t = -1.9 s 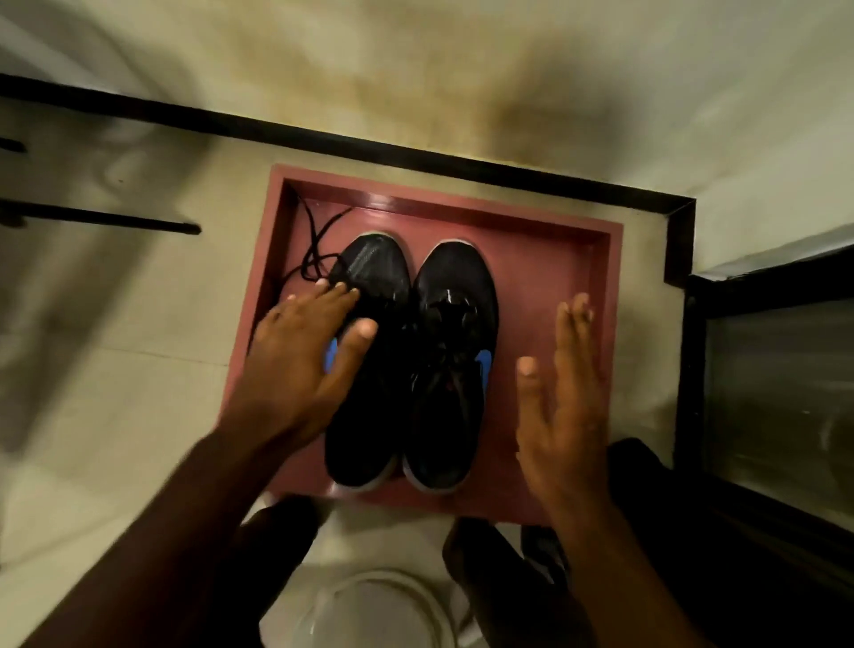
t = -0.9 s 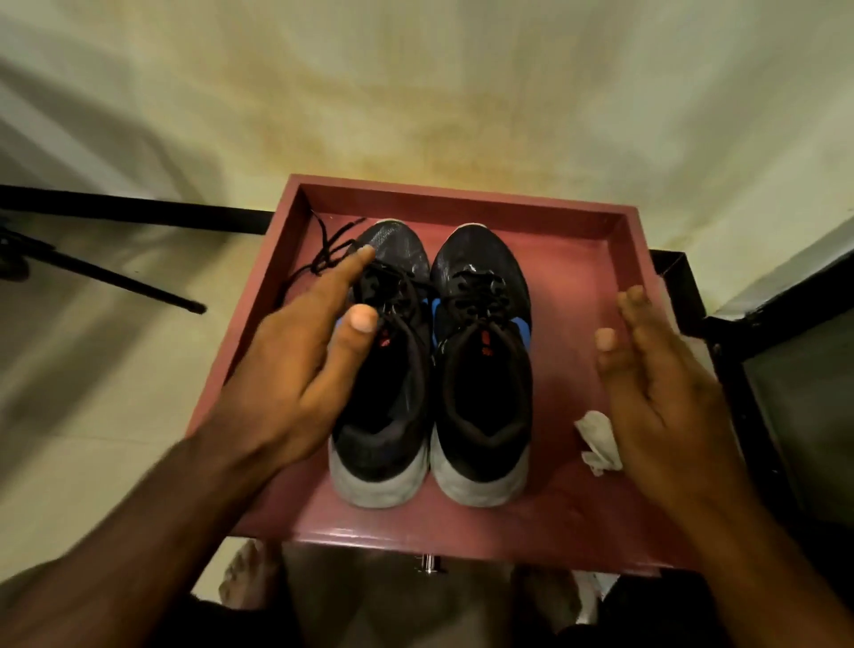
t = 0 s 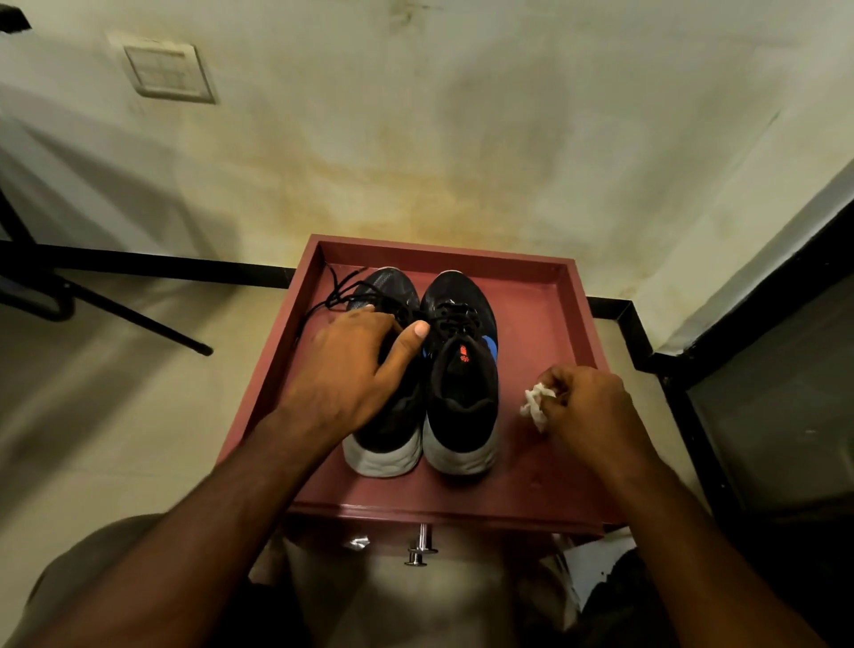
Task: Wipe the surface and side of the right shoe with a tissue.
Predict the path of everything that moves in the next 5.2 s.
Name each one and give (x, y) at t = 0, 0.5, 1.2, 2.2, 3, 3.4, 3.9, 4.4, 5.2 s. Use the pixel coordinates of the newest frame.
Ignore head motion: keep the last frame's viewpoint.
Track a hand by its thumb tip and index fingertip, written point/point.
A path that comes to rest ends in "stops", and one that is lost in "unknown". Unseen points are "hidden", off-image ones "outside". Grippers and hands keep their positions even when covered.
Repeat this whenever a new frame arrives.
crumpled white tissue: (536, 404) (506, 371) (517, 372) (605, 426) (619, 459) (507, 350) (472, 382) (471, 376) (442, 385)
black sneaker with blue logo: (460, 371) (460, 371) (460, 371) (460, 371) (460, 371) (460, 371) (460, 371) (457, 456) (463, 445)
red tray-top drawer table: (438, 379) (438, 379) (438, 379) (438, 371) (433, 434) (423, 426) stops
left hand: (420, 313)/(397, 356) (423, 353)/(405, 321) (431, 357)/(410, 325) (285, 382)/(251, 369) (263, 405)/(226, 399) (447, 398)/(432, 372) (459, 436)/(438, 361) (457, 443)/(443, 379) (464, 447)/(432, 380)
right hand: (544, 395)/(540, 398) (509, 368)/(501, 360) (523, 360)/(514, 354) (582, 401)/(620, 410) (585, 426)/(625, 468) (508, 354)/(508, 340) (476, 361)/(487, 393) (485, 340)/(481, 368) (448, 349)/(474, 391)

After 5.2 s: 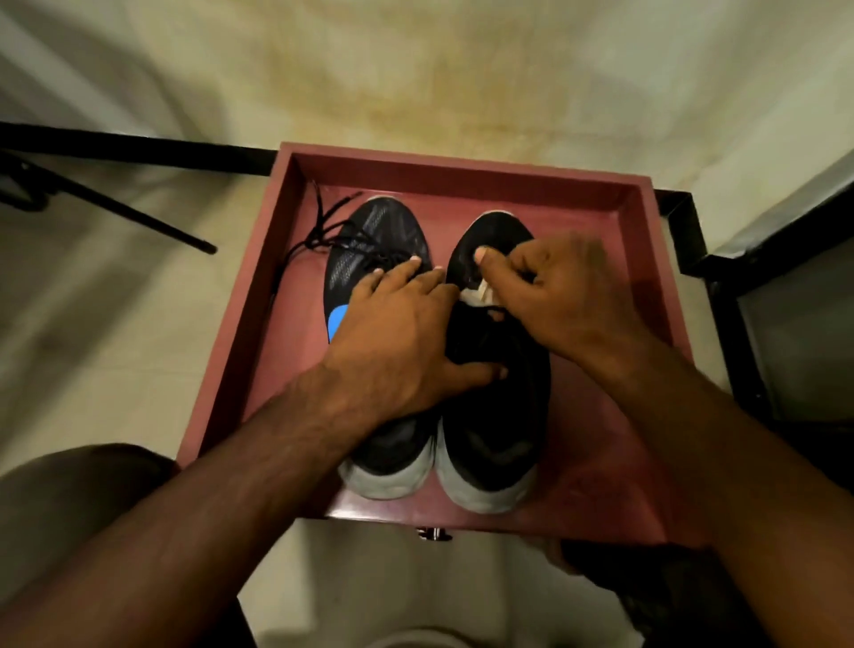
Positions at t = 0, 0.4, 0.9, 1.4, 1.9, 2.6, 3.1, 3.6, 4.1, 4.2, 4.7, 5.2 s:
crumpled white tissue: (479, 294) (485, 300) (472, 260) (490, 264) (481, 313) (511, 263) (478, 286) (489, 302) (551, 272) (541, 270) (498, 273) (504, 288)
black sneaker with blue logo: (495, 361) (494, 368) (496, 368) (495, 371) (499, 378) stops
left hand: (505, 369)/(465, 288) (508, 376)/(457, 292) (506, 370)/(461, 283) (506, 372)/(462, 285) (508, 377)/(463, 288) (507, 365)/(463, 275) (510, 363)/(466, 275) (509, 363)/(465, 277) (513, 369)/(469, 319) (513, 379)/(470, 329) (514, 380)/(478, 321) (509, 376)/(460, 340)
right hand: (489, 249)/(520, 303) (492, 249)/(503, 297) (478, 271)/(476, 278) (475, 300)/(475, 309) (490, 327)/(489, 335) (533, 290)/(493, 268) (530, 332)/(487, 312) (522, 318)/(484, 305) (522, 289)/(542, 274) (534, 277)/(541, 269) (521, 241)/(529, 280) (489, 286)/(484, 283)

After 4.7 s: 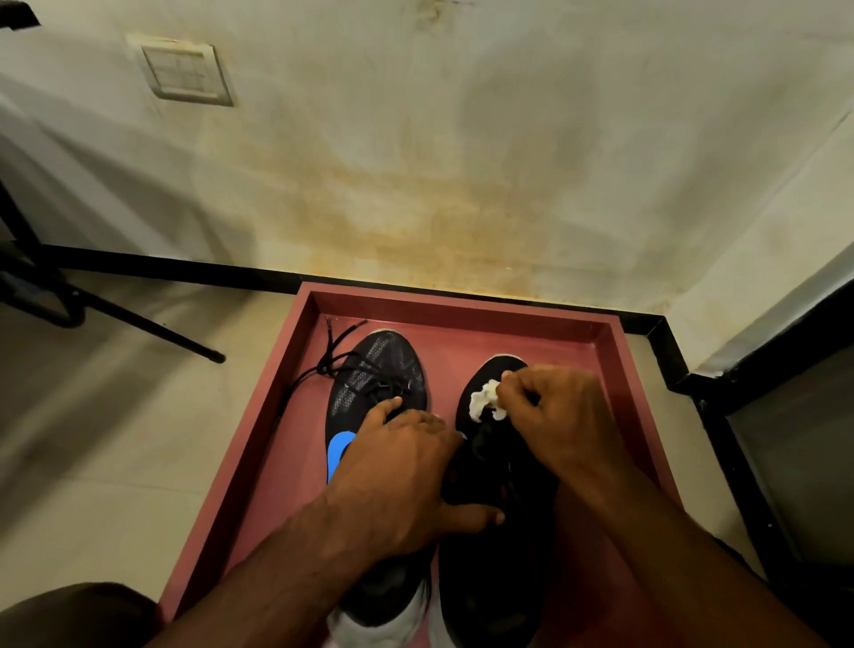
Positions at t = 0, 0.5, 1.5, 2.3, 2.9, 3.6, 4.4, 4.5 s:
crumpled white tissue: (487, 401) (493, 414) (524, 375) (545, 447) (532, 417) (532, 484) (534, 469) (542, 415)
left hand: (504, 512)/(469, 445) (499, 506)/(453, 465) (501, 508)/(451, 470) (502, 504)/(461, 454) (503, 507)/(463, 459) (502, 506)/(458, 455) (502, 507)/(458, 466) (506, 505)/(453, 471)
right hand: (506, 373)/(516, 408) (479, 412)/(475, 408) (531, 386)/(516, 357) (547, 436)/(539, 437) (518, 424)/(528, 414) (537, 488)/(530, 482) (533, 466)/(529, 457) (541, 416)/(544, 413)

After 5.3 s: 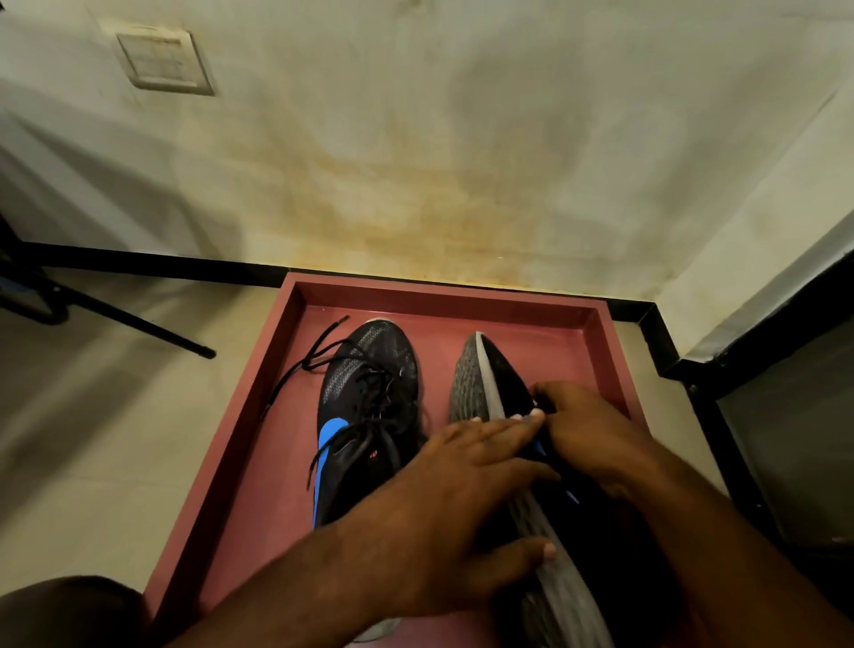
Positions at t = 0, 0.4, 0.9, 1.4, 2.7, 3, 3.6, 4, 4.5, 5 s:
crumpled white tissue: (494, 363) (476, 344) (488, 368) (499, 388) outside (533, 533) (498, 447) (487, 468) (523, 372) (512, 418)
black sneaker with blue logo: (540, 497) (542, 500) (542, 500) (532, 492) (514, 517) (508, 513) (511, 518) (504, 514) (505, 510) (488, 515)
left hand: (552, 540)/(561, 462) (543, 507)/(507, 413) (484, 439)/(476, 390) (503, 466)/(495, 370) (511, 495)/(486, 376) (509, 495)/(484, 376) (503, 503)/(483, 377) (501, 500)/(465, 361) (487, 506)/(448, 349) (469, 513)/(434, 356)
right hand: (516, 417)/(520, 420) (499, 368)/(483, 339) (494, 386)/(494, 370) (507, 392)/(500, 372) outside (555, 551)/(540, 530) (519, 471)/(494, 445) (506, 488)/(487, 464) (536, 383)/(528, 364) (538, 412)/(522, 418)

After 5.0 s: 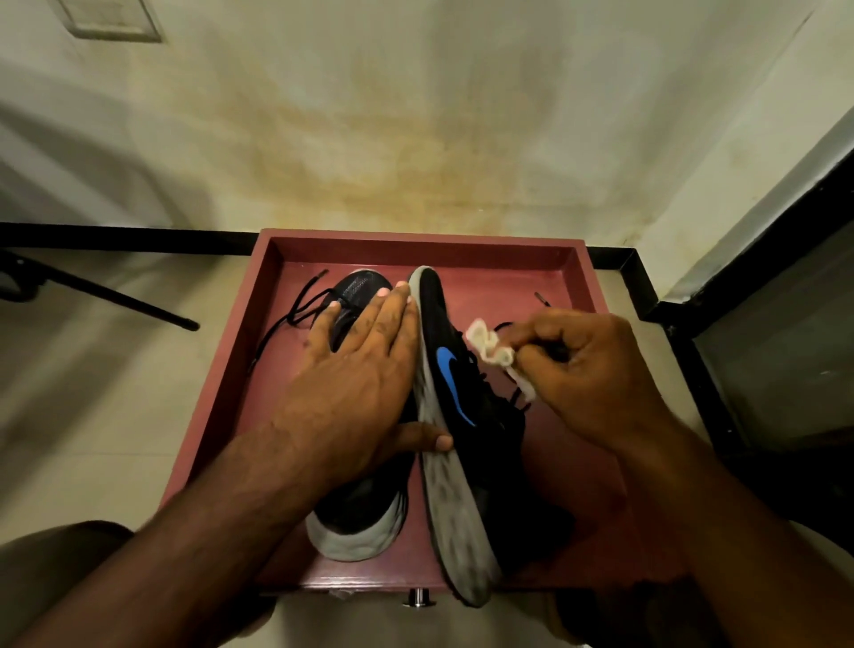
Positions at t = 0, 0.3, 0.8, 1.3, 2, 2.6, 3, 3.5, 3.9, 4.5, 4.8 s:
crumpled white tissue: (492, 349) (438, 339) (465, 346) (528, 361) (522, 372) (478, 410) (456, 414) (467, 412) (464, 421) (451, 342) (475, 421)
left hand: (455, 438)/(414, 295) (445, 440)/(397, 300) (454, 432)/(411, 294) (476, 411)/(420, 289) (474, 414)/(440, 284) (466, 429)/(427, 289) (457, 454)/(417, 295) (456, 452)/(419, 292) (452, 453)/(416, 295) (468, 448)/(430, 294) (460, 449)/(419, 293)
right hand: (517, 342)/(502, 348) (464, 390)/(429, 356) (450, 343)/(460, 343) (499, 343)/(498, 379) (486, 362)/(515, 397) (489, 395)/(465, 393) (467, 400)/(448, 401) (477, 391)/(466, 398) (484, 392)/(455, 398) (479, 351)/(455, 320) (475, 365)/(474, 399)

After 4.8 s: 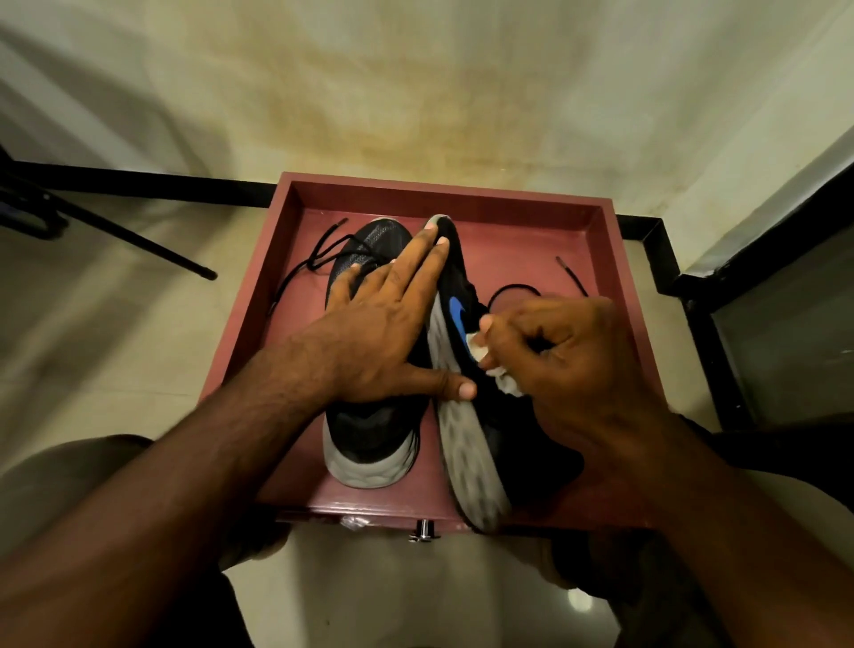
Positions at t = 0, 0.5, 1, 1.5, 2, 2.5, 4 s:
crumpled white tissue: (491, 363) (476, 307) (501, 324) (469, 298) (456, 300) (482, 348) (499, 358)
black sneaker with blue logo: (483, 377) (489, 377) (485, 380) (485, 378) (483, 382) (483, 385) (495, 392)
right hand: (495, 309)/(492, 343) (493, 283)/(484, 295) (493, 325)/(486, 293) (477, 319)/(459, 286) (445, 330)/(438, 299) (475, 318)/(480, 346) (487, 297)/(491, 352)

